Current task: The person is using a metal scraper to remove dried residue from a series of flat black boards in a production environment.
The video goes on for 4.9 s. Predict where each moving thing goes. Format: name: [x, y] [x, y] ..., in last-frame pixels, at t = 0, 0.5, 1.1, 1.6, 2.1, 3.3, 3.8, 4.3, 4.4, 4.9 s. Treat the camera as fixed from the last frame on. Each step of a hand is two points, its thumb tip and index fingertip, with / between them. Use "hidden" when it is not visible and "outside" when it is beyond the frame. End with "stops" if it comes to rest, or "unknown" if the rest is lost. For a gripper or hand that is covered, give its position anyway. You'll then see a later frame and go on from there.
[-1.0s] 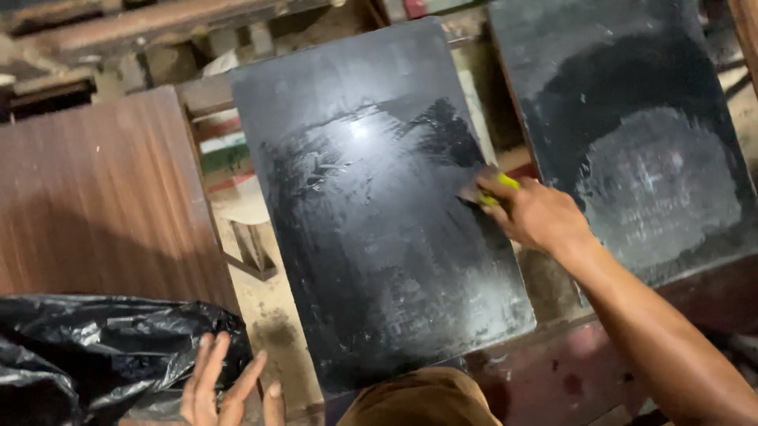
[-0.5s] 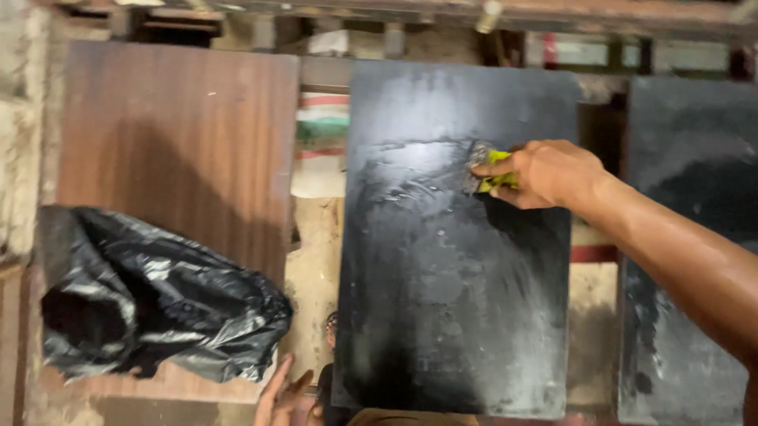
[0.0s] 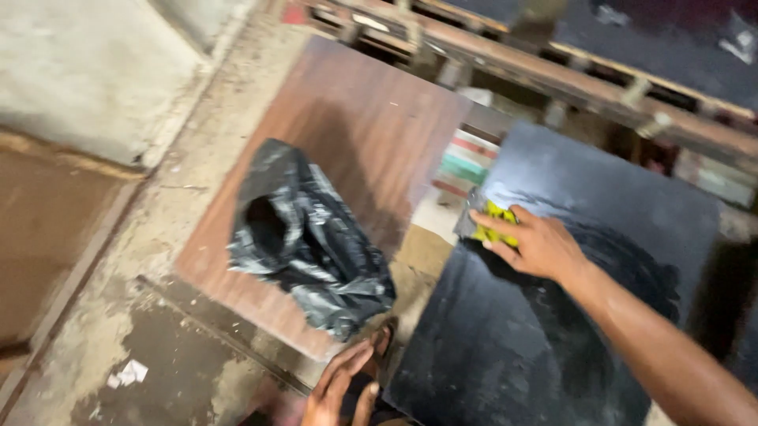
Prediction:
yellow-handled metal scraper: [489, 224] [339, 273] [327, 235] [379, 212] [384, 254] [458, 350] [504, 410] [508, 399] [505, 405] [549, 289]
left hand: [373, 381]/[371, 349] [288, 246]/[296, 243] [292, 212]/[296, 204] [319, 236]/[321, 236] [311, 238]/[307, 242] [241, 230]/[226, 190] [260, 279]/[227, 237] unknown
right hand: [489, 243]/[472, 215] [354, 300]/[321, 273] [339, 260]/[307, 228] [373, 241]/[367, 196] [379, 268]/[385, 230] [427, 377]/[460, 330] [486, 425]/[506, 399] [493, 402]/[504, 384] [492, 412]/[509, 391] [540, 302]/[552, 281]

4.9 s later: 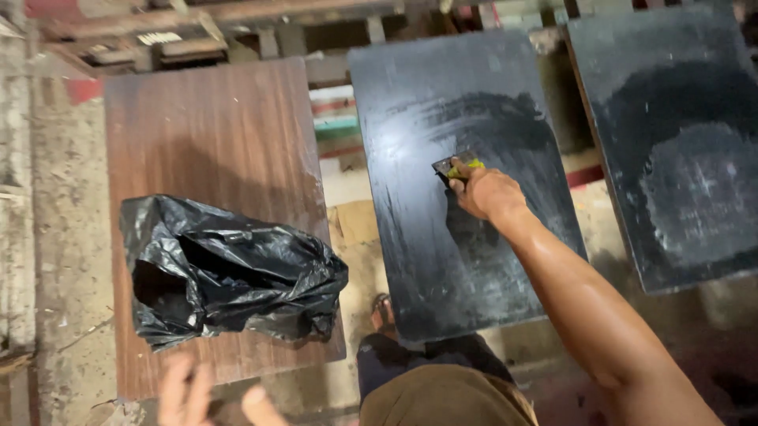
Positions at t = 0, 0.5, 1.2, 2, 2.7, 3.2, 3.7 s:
yellow-handled metal scraper: [457, 169] [472, 182] [496, 148] [436, 140] [334, 224] [378, 207] outside
left hand: [252, 390]/[230, 375] [441, 162]/[434, 155] [373, 216]/[377, 199] [396, 140]/[397, 139] [228, 273]/[236, 259] unknown
right hand: [457, 182]/[456, 162] [476, 210]/[459, 181] [500, 169]/[485, 149] [449, 168]/[424, 145] [320, 256]/[332, 219] [369, 255]/[373, 203] outside

